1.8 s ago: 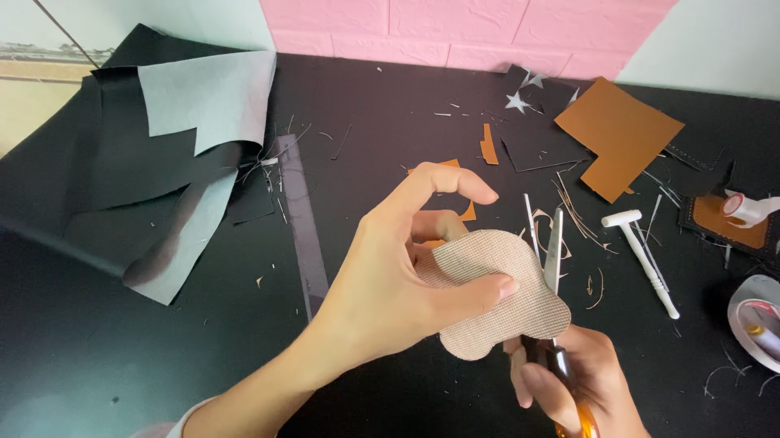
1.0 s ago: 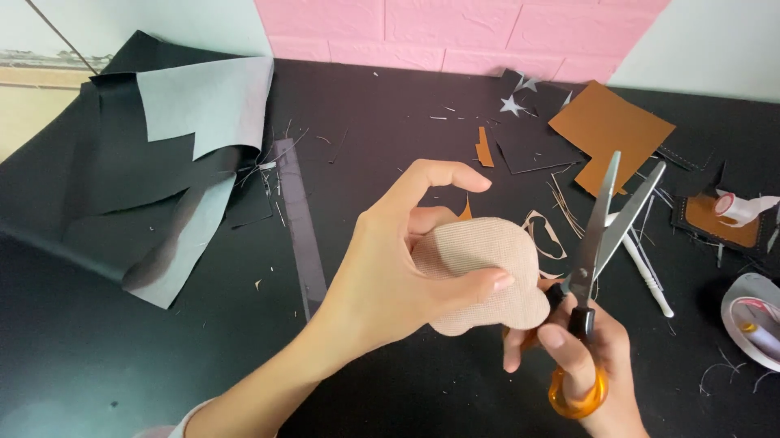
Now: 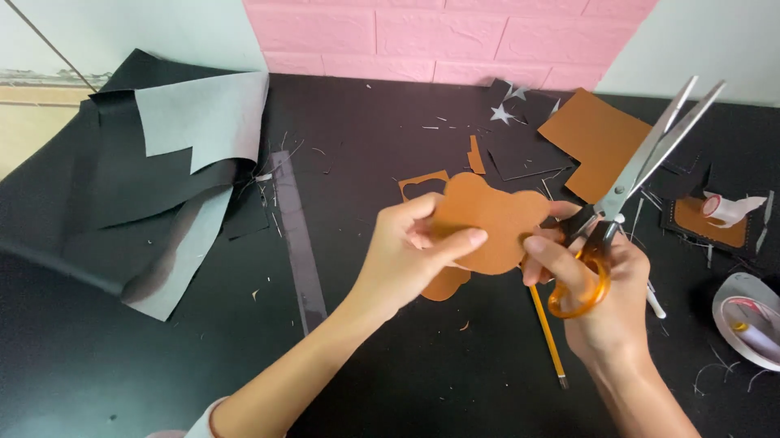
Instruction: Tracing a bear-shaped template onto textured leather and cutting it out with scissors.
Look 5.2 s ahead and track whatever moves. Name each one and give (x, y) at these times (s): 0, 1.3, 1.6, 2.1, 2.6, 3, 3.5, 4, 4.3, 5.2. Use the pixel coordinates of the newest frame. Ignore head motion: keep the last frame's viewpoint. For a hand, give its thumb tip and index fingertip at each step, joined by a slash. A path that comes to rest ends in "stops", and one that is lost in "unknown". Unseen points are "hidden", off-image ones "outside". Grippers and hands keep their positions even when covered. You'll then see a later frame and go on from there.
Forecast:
bear-shaped brown leather cutout with beige backing: (487, 224) (471, 226) (471, 225) (458, 237) (448, 228) (447, 201) (497, 226) (484, 226) (476, 201) (479, 188)
scissors with orange and black handles: (608, 207) (580, 209) (563, 216) (568, 213) (519, 260) (536, 238) (608, 235) (586, 224) (563, 237) (509, 282)
left hand: (482, 238)/(477, 215) (468, 230)/(463, 218) (471, 225)/(469, 218) (467, 238)/(462, 228) (454, 221)/(449, 208) (414, 207)/(460, 237) (461, 233)/(498, 241) (484, 257)/(468, 175) (454, 215)/(427, 172) (481, 251)/(466, 194)
right hand: (533, 237)/(547, 213) (510, 250)/(515, 232) (501, 259)/(510, 238) (517, 255)/(511, 253) (496, 304)/(489, 298) (514, 282)/(492, 278) (518, 271)/(526, 262) (508, 274)/(536, 281) (550, 300)/(508, 273) (517, 362)/(467, 315)

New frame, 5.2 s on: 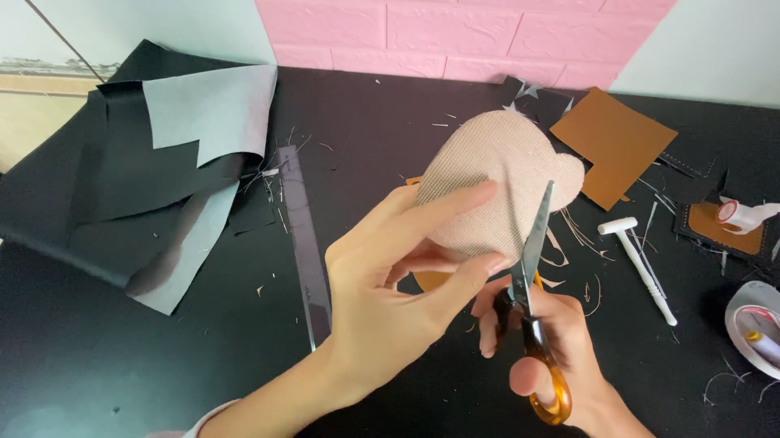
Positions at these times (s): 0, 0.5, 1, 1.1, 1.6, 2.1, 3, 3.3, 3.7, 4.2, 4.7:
bear-shaped brown leather cutout with beige backing: (497, 189) (504, 196) (501, 197) (502, 198) (505, 204) (512, 210) (516, 217) (517, 218) (518, 220) stops
scissors with orange and black handles: (523, 286) (530, 291) (530, 291) (531, 295) (533, 299) (538, 305) (546, 319) (545, 319) (547, 319) (549, 324) (553, 323)
left hand: (497, 254)/(484, 196) (501, 261)/(491, 203) (504, 261)/(491, 211) (505, 266)/(486, 211) (511, 268)/(489, 217) (512, 274)/(494, 226) (517, 282)/(494, 231) (519, 283)/(498, 233) (517, 284)/(499, 236) (518, 291)/(500, 233) (516, 289)/(502, 243)
right hand: (532, 370)/(476, 318) (547, 382)/(482, 326) (543, 380)/(482, 329) (548, 383)/(488, 344) (542, 386)/(490, 347) (551, 395)/(498, 356) (559, 404)/(493, 339) (556, 408)/(489, 321) (549, 404)/(493, 327) (548, 405)/(497, 323) (566, 411)/(487, 324)

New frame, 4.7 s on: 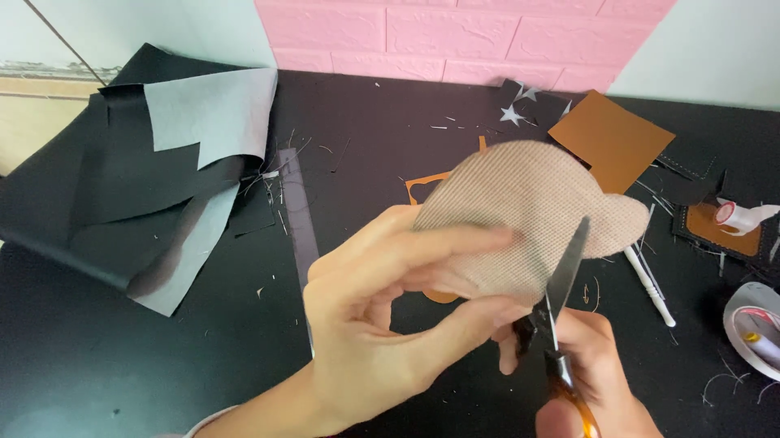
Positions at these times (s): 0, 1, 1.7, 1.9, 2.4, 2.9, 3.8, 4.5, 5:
bear-shaped brown leather cutout with beige backing: (518, 221) (493, 251) (496, 254) (497, 253) (480, 256) (490, 265) (493, 283) (518, 269) (511, 255)
scissors with orange and black handles: (550, 322) (555, 310) (560, 309) (559, 306) (551, 307) (556, 308) (634, 279) (686, 236) (682, 233)
left hand: (513, 288)/(498, 243) (500, 284)/(496, 244) (513, 296)/(497, 246) (513, 296)/(497, 244) (496, 277)/(484, 248) (507, 288)/(502, 258) (489, 335)/(512, 327) (471, 254)/(492, 265) (447, 213)/(483, 246)
right hand: (562, 408)/(485, 324) (578, 396)/(506, 358) (569, 392)/(504, 349) (541, 313)/(514, 333) (501, 341)/(503, 356) (554, 388)/(510, 358) (530, 334)/(549, 298) (573, 264)/(601, 239) (569, 261)/(593, 251)

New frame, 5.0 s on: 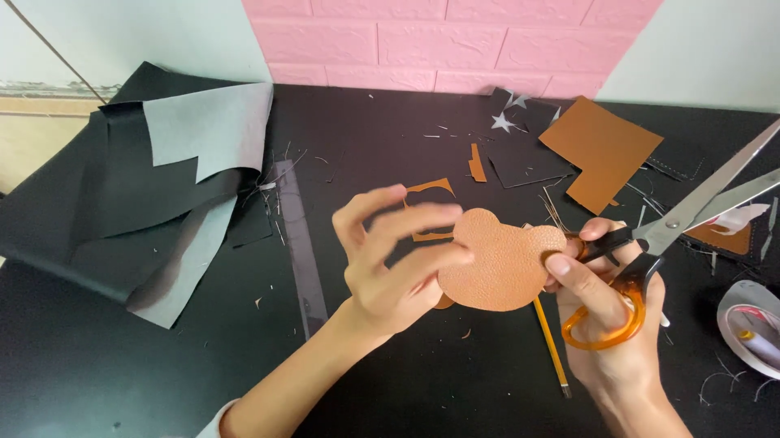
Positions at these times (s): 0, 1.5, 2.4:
bear-shaped brown leather cutout with beige backing: (495, 260) (441, 257) (453, 275)
scissors with orange and black handles: (658, 235) (508, 288) (520, 303)
left hand: (430, 221)/(466, 252) (437, 223)/(387, 224) (457, 244)/(409, 230)
right hand: (553, 265)/(575, 255) (474, 338)/(465, 308) (484, 342)/(472, 281)

